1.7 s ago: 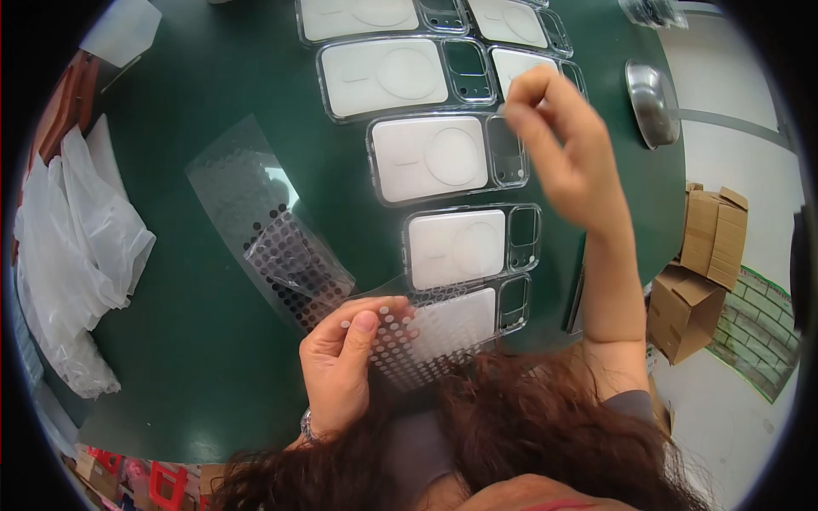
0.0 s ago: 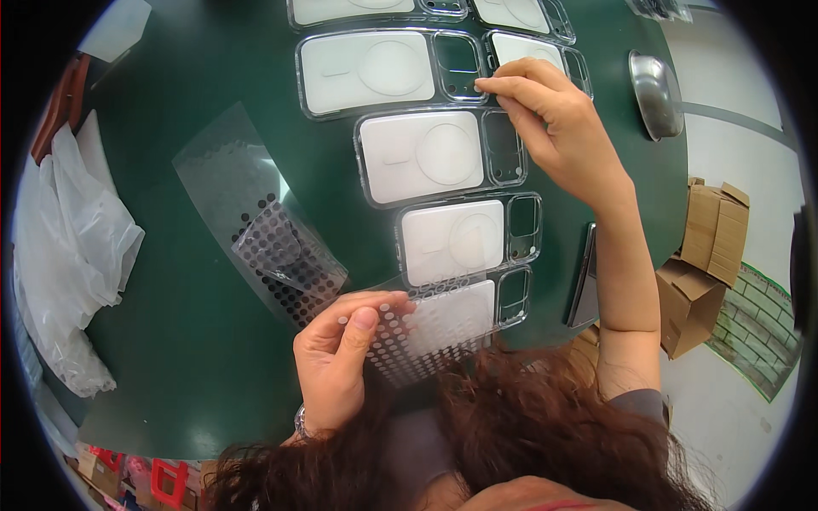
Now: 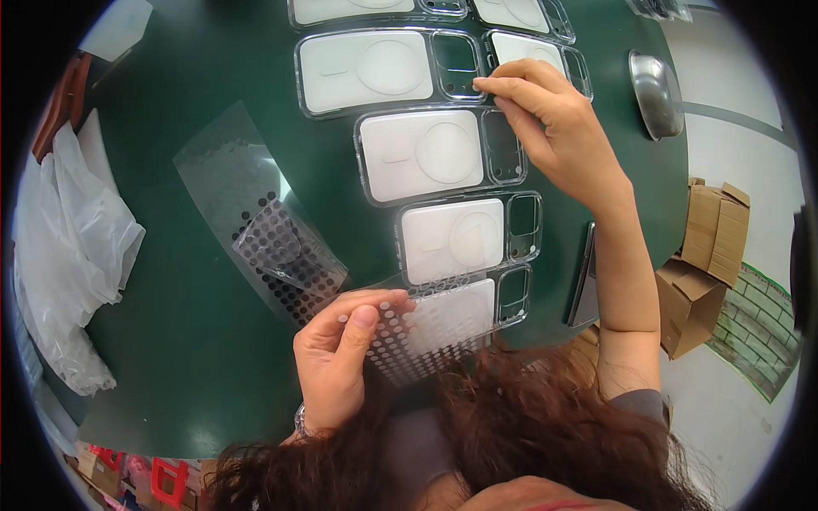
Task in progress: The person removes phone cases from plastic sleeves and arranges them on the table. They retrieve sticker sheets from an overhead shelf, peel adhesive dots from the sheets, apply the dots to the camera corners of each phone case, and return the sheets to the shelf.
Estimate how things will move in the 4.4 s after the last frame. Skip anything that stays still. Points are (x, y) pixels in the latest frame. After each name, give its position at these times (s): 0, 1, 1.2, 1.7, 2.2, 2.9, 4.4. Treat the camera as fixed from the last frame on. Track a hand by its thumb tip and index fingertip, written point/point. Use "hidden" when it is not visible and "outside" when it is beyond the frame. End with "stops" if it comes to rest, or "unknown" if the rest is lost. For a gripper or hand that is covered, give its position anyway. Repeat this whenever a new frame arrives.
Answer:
clear sheet of white dot stickers: (412, 333) (413, 340) (411, 338) (409, 351) (412, 342) (414, 325) (377, 315)
white adhesive dot: (476, 86) (462, 76) stops
white adhesive dot: hidden hidden hidden hidden (371, 299) outside hidden
left hand: (367, 307)/(392, 296) (366, 305)/(392, 292) (344, 289)/(379, 272) (373, 311)/(391, 290) (366, 302)/(376, 285) (370, 308)/(384, 290) (334, 288)/(345, 263)
right hand: (505, 103)/(490, 89) (478, 90)/(477, 85) (485, 91)/(476, 62) (409, 302)/(399, 306) (408, 299)/(400, 291) (493, 2)/(493, 1) (466, 63)/(438, 31)

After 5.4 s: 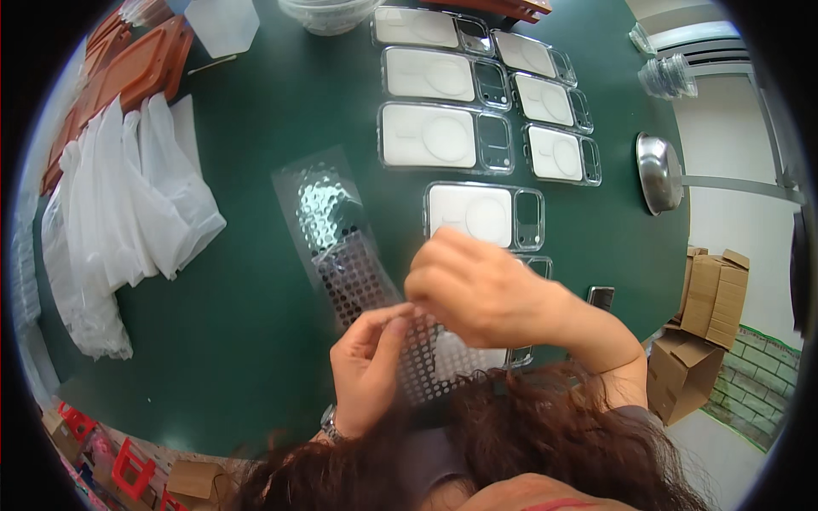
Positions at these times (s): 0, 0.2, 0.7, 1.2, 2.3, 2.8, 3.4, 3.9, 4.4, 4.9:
clear sheet of white dot stickers: (432, 358) (437, 348) (436, 348) (432, 349) (431, 370) (419, 348) (435, 348) stops
white adhesive dot: (412, 299) (524, 36) (489, 44) (487, 45) hidden (497, 44) stops
white adhesive dot: hidden hidden hidden hidden (395, 322) (562, 101) (573, 76) (571, 82) (580, 76) (568, 76)
left hand: (398, 323)/(410, 308) (404, 323)/(416, 309) (406, 336)/(421, 323) (397, 328)/(414, 316) (386, 327)/(393, 312) (367, 319)/(375, 311) (390, 330)/(391, 319) stops
right hand: (428, 299)/(423, 290) (530, 41)/(533, 44) (494, 45)/(499, 43) (498, 49)/(492, 43) (412, 322)/(417, 322) (569, 101)/(565, 101) (575, 76)/(576, 79) (574, 81)/(576, 83) (589, 80)/(582, 76) (578, 84)/(570, 77)

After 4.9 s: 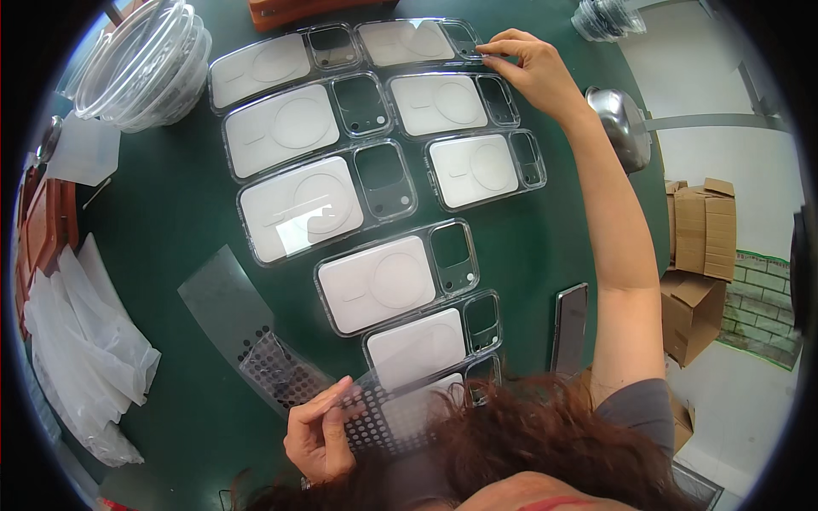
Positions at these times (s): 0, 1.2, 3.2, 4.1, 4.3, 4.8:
clear sheet of white dot stickers: (383, 415) (357, 427) (384, 416) (373, 428) (380, 437) (388, 434)
left hand: (330, 407)/(329, 396) (299, 403)/(311, 383) (327, 408)/(331, 391) (311, 413)/(317, 389) (326, 419)/(337, 401) (310, 405)/(329, 392)
right hand: (492, 58)/(482, 51) (395, 335)/(371, 345) (514, 111)/(518, 107) (445, 286)/(421, 269) (361, 408)/(347, 418) (355, 416)/(348, 413)

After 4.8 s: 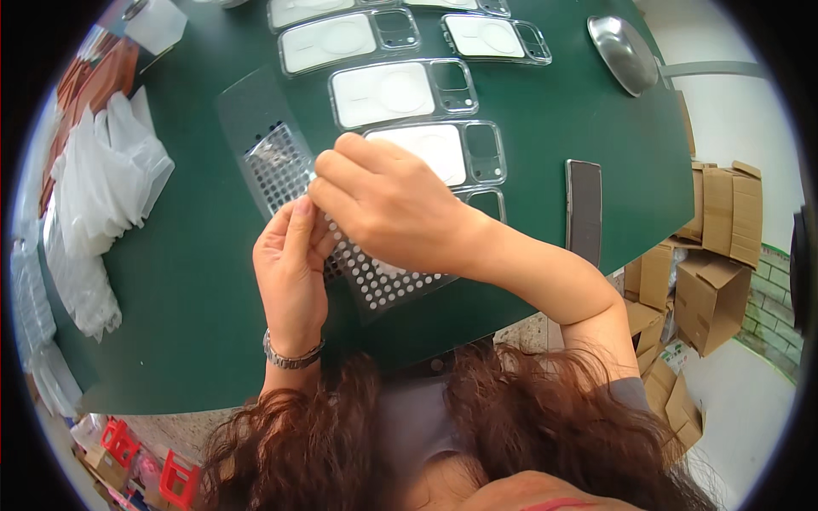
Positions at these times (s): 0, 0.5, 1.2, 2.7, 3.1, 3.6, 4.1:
clear sheet of white dot stickers: (377, 262) (383, 252) (380, 257) (303, 138) (297, 183) (149, 212) hidden
clear sheet of black dot stickers: (271, 153) (271, 153) (271, 153) (299, 206) (290, 224) (145, 250) hidden
white adhesive dot: (311, 187) (560, 49) (546, 56) hidden hidden hidden hidden
left hand: (298, 201)/(323, 196) (301, 200)/(328, 199) (300, 204)/(321, 206) (310, 134)/(233, 126) (301, 169)/(244, 133) (67, 286)/(65, 262) unknown
right hand: (341, 209)/(334, 195) (563, 49)/(562, 51) (551, 52)/(556, 56) (326, 320)/(313, 281) (324, 315)/(312, 283) (337, 342)/(313, 322) unknown

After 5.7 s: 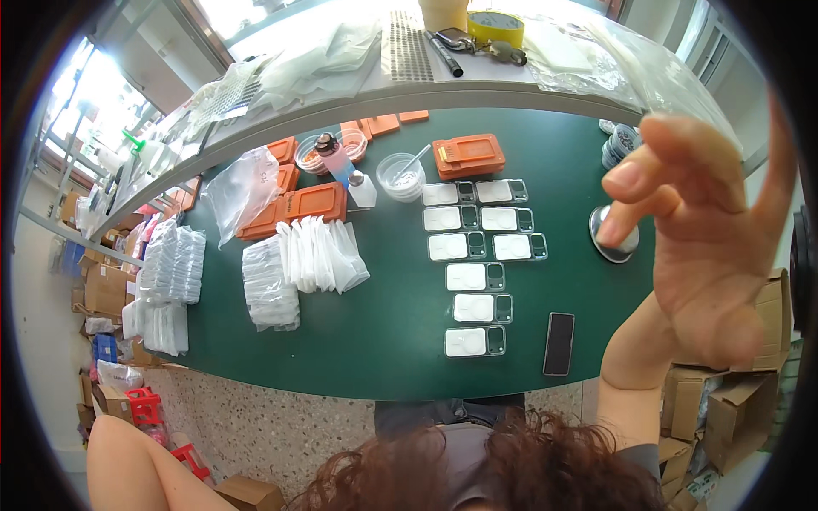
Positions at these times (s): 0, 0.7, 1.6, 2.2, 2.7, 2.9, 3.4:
clear plastic bowl with small parts and a tool: (401, 174) (401, 174) (401, 175) (403, 169) (416, 279) (419, 292) (415, 294)
right hand: (738, 373)/(719, 87) (534, 328)/(533, 331) (523, 332)/(527, 332) (523, 332)/(528, 333) (526, 332)/(529, 333) (527, 329)/(529, 329) (529, 327)/(531, 324)

